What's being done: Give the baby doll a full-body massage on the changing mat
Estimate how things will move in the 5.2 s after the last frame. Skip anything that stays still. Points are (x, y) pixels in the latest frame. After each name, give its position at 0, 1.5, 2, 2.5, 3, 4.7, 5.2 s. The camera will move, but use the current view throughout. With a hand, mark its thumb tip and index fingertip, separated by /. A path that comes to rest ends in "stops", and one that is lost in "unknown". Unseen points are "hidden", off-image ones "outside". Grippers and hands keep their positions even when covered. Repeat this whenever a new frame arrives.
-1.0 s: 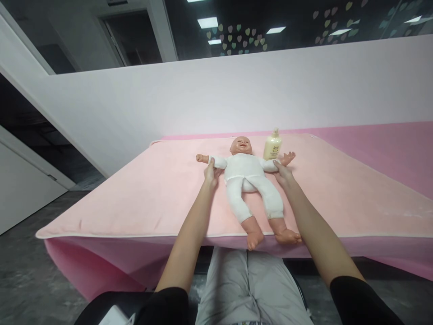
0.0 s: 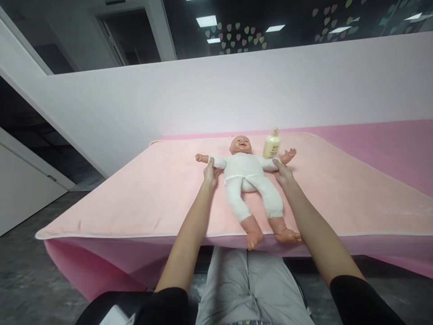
left hand: (213, 158)/(217, 159) (221, 163)/(210, 153) (227, 167)/(231, 156) (221, 165)/(212, 158) (223, 164)/(217, 154) (222, 159)/(217, 158) (194, 163)/(194, 165)
right hand: (272, 159)/(284, 151) (273, 158)/(289, 148) (252, 168)/(253, 157) unknown

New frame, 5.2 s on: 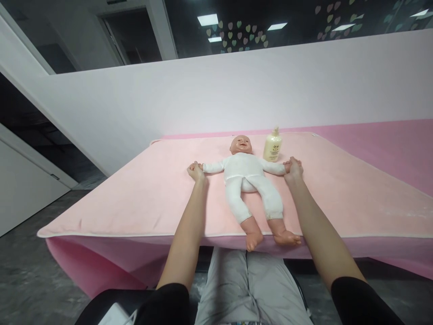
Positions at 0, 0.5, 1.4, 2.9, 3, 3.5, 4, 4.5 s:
right hand: (291, 158)/(293, 160) (290, 157)/(286, 159) (294, 155)/(290, 159) (288, 159)/(287, 159) (288, 159)/(287, 159) (285, 159)/(289, 161) (284, 159)/(290, 162) (282, 157)/(287, 160)

